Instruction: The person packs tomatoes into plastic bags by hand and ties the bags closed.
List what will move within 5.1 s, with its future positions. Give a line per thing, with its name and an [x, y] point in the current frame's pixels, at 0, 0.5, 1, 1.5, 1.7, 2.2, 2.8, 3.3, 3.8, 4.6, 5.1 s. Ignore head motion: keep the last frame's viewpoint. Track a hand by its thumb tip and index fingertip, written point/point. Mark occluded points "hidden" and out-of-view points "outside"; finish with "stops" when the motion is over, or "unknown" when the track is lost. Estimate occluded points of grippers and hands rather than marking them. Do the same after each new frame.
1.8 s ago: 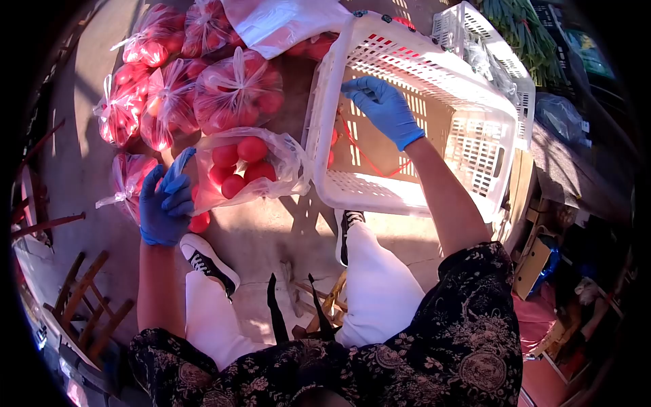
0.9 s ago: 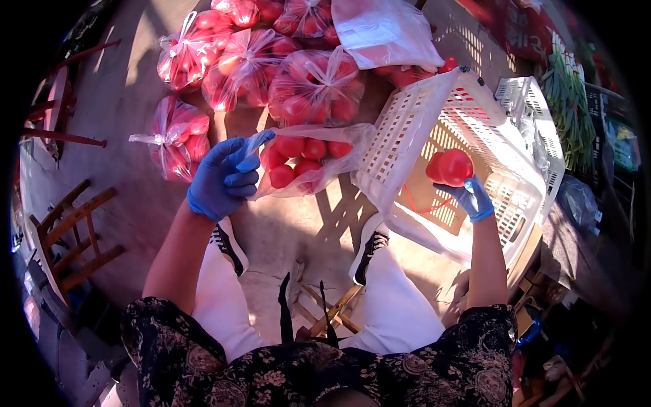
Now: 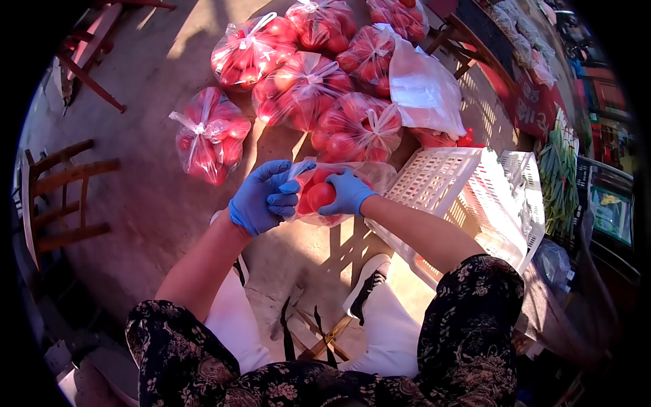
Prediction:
clear plastic bag partly filled with tomatoes: [336, 190] [315, 195] [323, 192] [335, 197] [331, 197] [335, 199] [315, 192] [278, 162] [279, 164] [276, 155] [281, 155]
white plastic crate: [453, 214] [453, 214] [453, 214] [468, 239] [473, 252] [492, 267] stops
left hand: [284, 163]/[311, 163] [253, 149]/[284, 152] [330, 206]/[350, 173] [373, 170]/[380, 177] [369, 155]/[375, 161] [357, 137]/[362, 141] [309, 123]/[326, 146] [298, 74]/[301, 93] [277, 92]/[283, 93] [247, 94]/[247, 87] [267, 203]/[234, 183]
right hand: [326, 213]/[330, 178] [374, 214]/[374, 205] [358, 194]/[358, 192] [417, 213]/[429, 204] [435, 236]/[449, 226] [368, 199]/[398, 197] [367, 188]/[368, 201] [359, 205]/[360, 213] [367, 179]/[344, 160] [370, 157]/[349, 145] [372, 155]/[354, 148]

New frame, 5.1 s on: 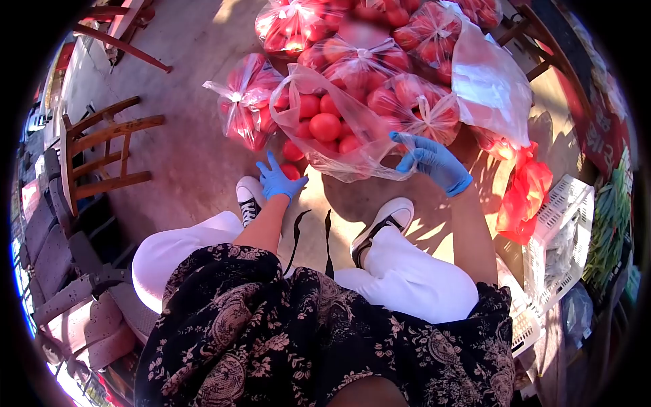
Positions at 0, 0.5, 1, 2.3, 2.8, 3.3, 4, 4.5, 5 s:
red tomato: [290, 173] [295, 150] [290, 153] hidden hidden hidden hidden hidden hidden
red tomato: [293, 151] [295, 166] [297, 181] hidden hidden hidden hidden hidden hidden
left hand: [300, 178]/[269, 153] [304, 170]/[280, 136] [301, 158]/[277, 143] unknown
right hand: [412, 153]/[395, 140] [380, 152]/[377, 139] [263, 99]/[256, 70] unknown

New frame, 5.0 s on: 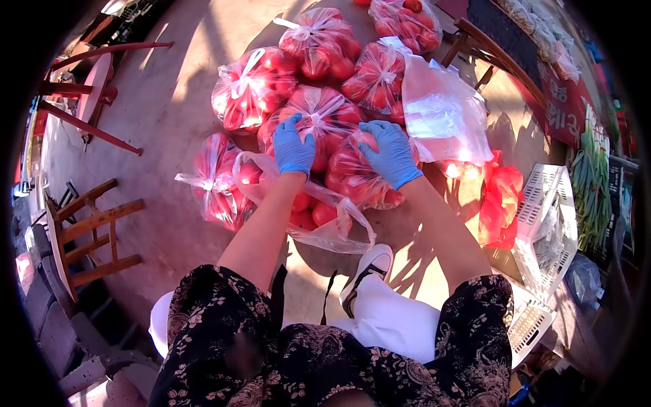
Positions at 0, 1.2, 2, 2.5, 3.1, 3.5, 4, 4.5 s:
left hand: [309, 133]/[305, 120] [306, 120]/[303, 111] [303, 117]/[299, 109] [304, 125]/[304, 118] [305, 121]/[310, 113] [307, 140]/[313, 118] [291, 136]/[302, 121] [230, 90]/[231, 95]
right hand: [358, 143]/[362, 121] [332, 108]/[333, 111] [347, 100]/[339, 95] [319, 126]/[322, 103] [330, 106]/[319, 111] [310, 123]/[309, 123] [324, 123]/[318, 121] [376, 106]/[370, 104]

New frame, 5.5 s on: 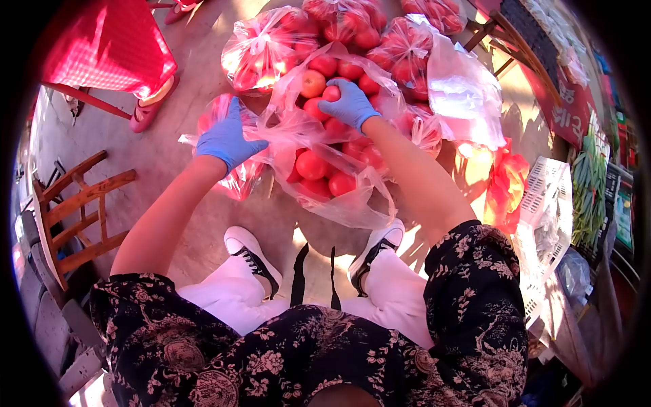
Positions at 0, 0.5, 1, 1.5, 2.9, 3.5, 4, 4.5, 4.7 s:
clear plastic bag partly filled with tomatoes: [322, 175] [314, 181] [318, 180] [323, 176] [360, 167] stops
red tomato: [333, 96] [353, 133] [354, 107] [337, 85] hidden hidden hidden hidden hidden
small clear plastic bag of tomatoes: [435, 13] [435, 13] [435, 13] [435, 13] outside outside outside stops
red tomato: hidden hidden hidden hidden hidden [445, 6] [431, 7] [446, 2] [449, 0]
left hand: [262, 143]/[241, 113] [228, 132]/[257, 144] [251, 168]/[281, 166] [251, 166]/[278, 159] [452, 30]/[447, 35] [431, 30]/[433, 33] [424, 20]/[425, 24] [438, 14]/outside [464, 16]/outside
right hand: [323, 103]/[330, 86] [358, 104]/[323, 130] [360, 97]/[344, 89] [325, 109]/[332, 86] [424, 1]/outside [440, 16]/[440, 19] [433, 7]/[436, 5] outside outside

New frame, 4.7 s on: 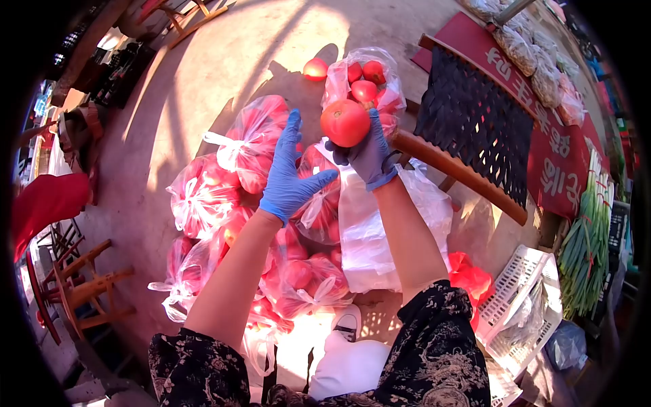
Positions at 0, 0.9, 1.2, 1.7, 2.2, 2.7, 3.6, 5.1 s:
clear plastic bag partly filled with tomatoes: [264, 321] [264, 321] [264, 321] [264, 321] [264, 321] [264, 321] [237, 331] [254, 317]
red tomato: [346, 122] [251, 191] [261, 200] [294, 231] [244, 273] [203, 269] [216, 316] hidden
red tomato: [364, 92] [372, 72] [348, 88] [322, 198] [246, 244] [195, 232] [240, 330] hidden
left hand: [334, 173]/[297, 118] [235, 174]/[248, 160] [243, 185]/[256, 172] [307, 237]/[274, 210] [217, 254]/[226, 245] [187, 259]/[189, 251] [168, 318]/[172, 314] [189, 351]/[192, 355]
right hand: [378, 108]/[335, 114] [361, 91]/[364, 75] [344, 91]/[351, 86] [348, 201]/[301, 201] [233, 267]/[254, 232] [184, 259]/[188, 232] [210, 332]/[220, 306] [270, 376]/[263, 367]

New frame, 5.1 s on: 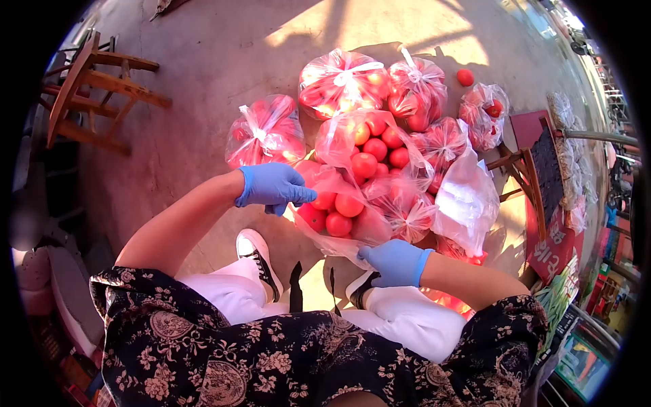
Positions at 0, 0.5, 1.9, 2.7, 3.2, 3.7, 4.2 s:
clear plastic bag partly filled with tomatoes: [334, 212] [221, 139] [248, 72] [245, 66] [256, 67] stops
left hand: [316, 193]/[296, 204] [112, 39]/[128, 49] [202, 76]/[209, 76] [193, 76]/[203, 76] [196, 86]/[205, 84] [199, 87]/[210, 84] [204, 85]/[216, 84]
right hand: [377, 270]/[368, 257] outside [296, 49]/[302, 57] [361, 178]/[359, 145] [360, 173]/[364, 149] stops

